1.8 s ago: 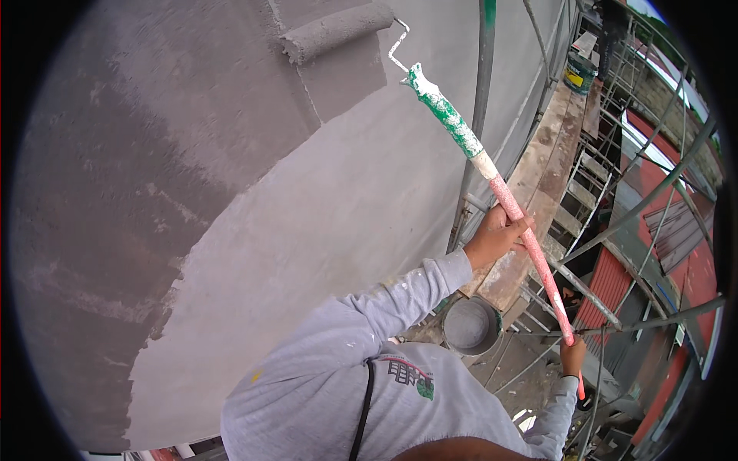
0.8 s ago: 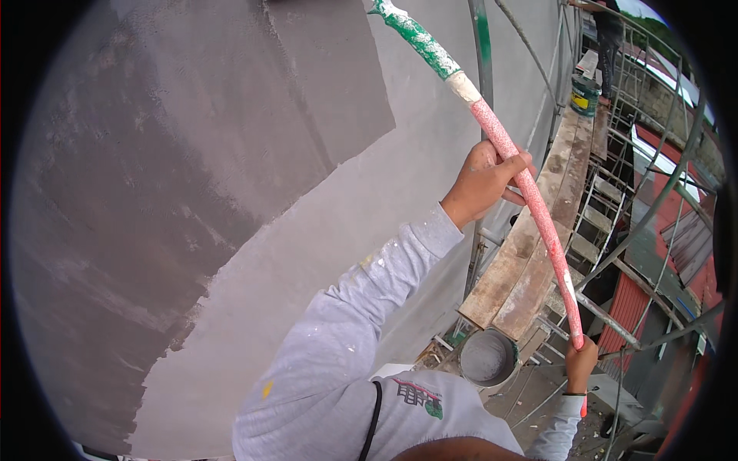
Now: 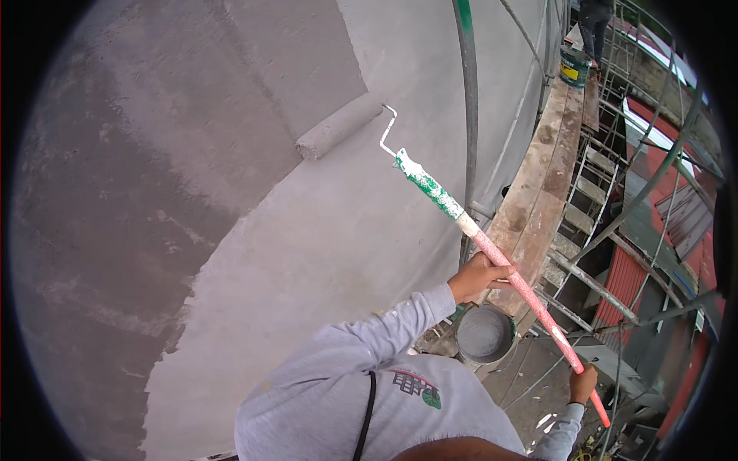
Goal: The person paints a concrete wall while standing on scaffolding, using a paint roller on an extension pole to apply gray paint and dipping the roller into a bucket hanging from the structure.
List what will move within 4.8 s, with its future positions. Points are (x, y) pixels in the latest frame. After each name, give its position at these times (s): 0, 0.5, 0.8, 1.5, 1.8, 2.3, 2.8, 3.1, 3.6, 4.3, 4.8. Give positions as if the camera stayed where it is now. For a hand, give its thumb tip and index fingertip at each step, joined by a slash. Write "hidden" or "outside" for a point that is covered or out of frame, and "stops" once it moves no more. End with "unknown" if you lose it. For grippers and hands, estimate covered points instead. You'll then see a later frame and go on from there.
paint roller on red extension pole: (491, 251) (482, 153) (479, 76) (486, 252) (434, 205) (430, 228) (432, 256) (391, 148) outside hidden hidden
left hand: (512, 268)/(513, 263) (510, 171)/(508, 165) (488, 55)/(483, 51) (509, 270)/(510, 266) (464, 233)/(459, 223) (456, 251)/(452, 239) (453, 276)/(453, 268) (425, 165)/(418, 151) outside outside outside
right hand: (580, 368)/(581, 370) (572, 335)/(575, 339) (573, 311)/(575, 317) (564, 372)/(566, 375) (529, 359)/(532, 363) (528, 370)/(530, 370) (521, 386)/(523, 385) (507, 352)/(510, 352) (489, 342)/(484, 329) (469, 127)/(476, 89) outside

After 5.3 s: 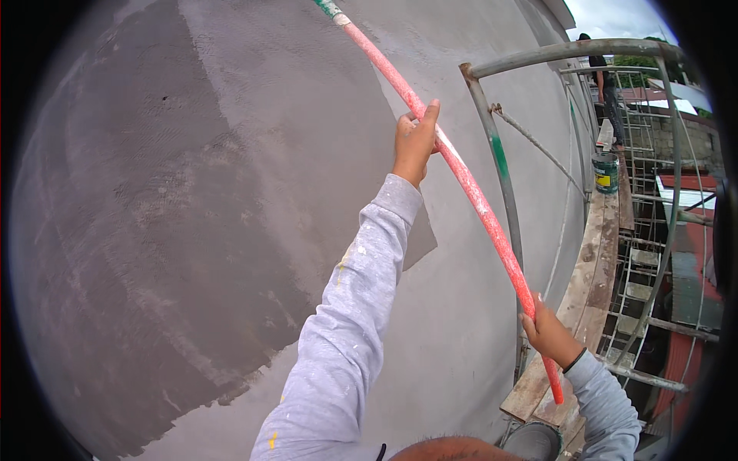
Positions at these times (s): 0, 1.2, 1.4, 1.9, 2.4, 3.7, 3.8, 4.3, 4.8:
paint roller on red extension pole: (390, 74) (450, 153) (457, 163) (453, 143) (495, 246) outside outside outside outside
left hand: (434, 102)/(427, 118) (456, 136)/(454, 146) (469, 155)/(468, 163) (455, 153)/(447, 155) (497, 252)/(482, 244) outside outside outside outside
right hand: (524, 317)/(529, 292) (572, 411)/(576, 406) (575, 410)/(581, 404) (555, 393)/(561, 381) (534, 459)/(539, 459) unknown

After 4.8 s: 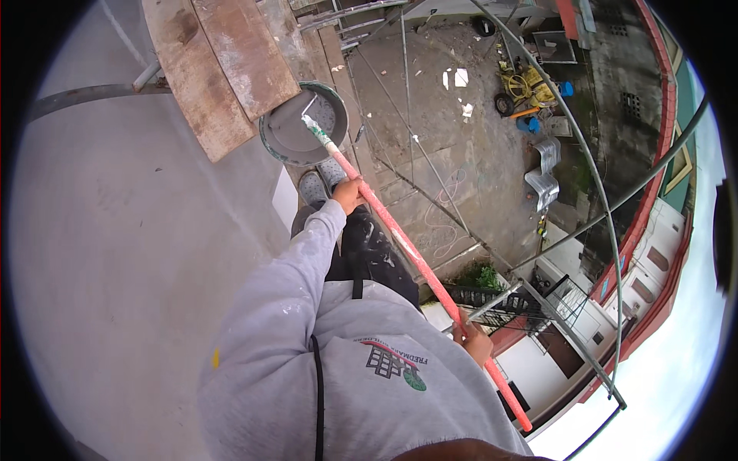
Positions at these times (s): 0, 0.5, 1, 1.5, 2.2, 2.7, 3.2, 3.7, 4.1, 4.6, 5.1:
paint roller on red extension pole: (357, 182) (358, 181) (360, 185) (394, 217) (403, 166) hidden hidden hidden hidden hidden hidden
left hand: (360, 176)/(363, 181) (360, 175)/(365, 180) (363, 179)/(364, 182) (408, 234)/(408, 233) (447, 231)/(428, 221) unknown
right hand: (459, 325)/(464, 309) (456, 322)/(464, 307) (455, 327)/(460, 312) (469, 340)/(476, 341) (471, 303)/(475, 300) (342, 212)/(335, 197) unknown

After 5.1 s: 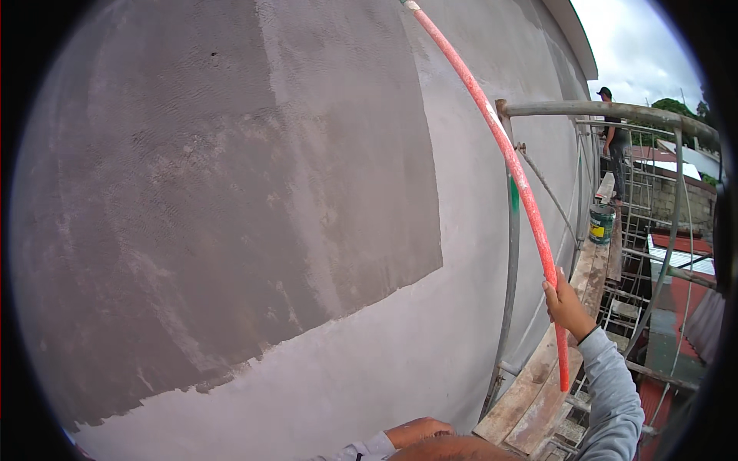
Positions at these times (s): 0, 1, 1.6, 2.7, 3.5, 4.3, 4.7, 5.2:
paint roller on red extension pole: (457, 63) (468, 75) outside (481, 137) outside (473, 131) (510, 279) (523, 388)
left hand: (452, 443)/(452, 438) (449, 434)/(448, 432) (447, 426)/(448, 424) (552, 280)/(541, 246) (547, 236)/(549, 188) (488, 174)/(494, 166) (531, 310)/(531, 311) (554, 401)/(553, 400)
right hand: (546, 286)/(549, 272) (570, 336)/(573, 327) (562, 131)/(558, 116) (574, 384)/(580, 374) (548, 108)/(557, 124) (557, 372)/(564, 364) (585, 449)/(589, 447) unknown

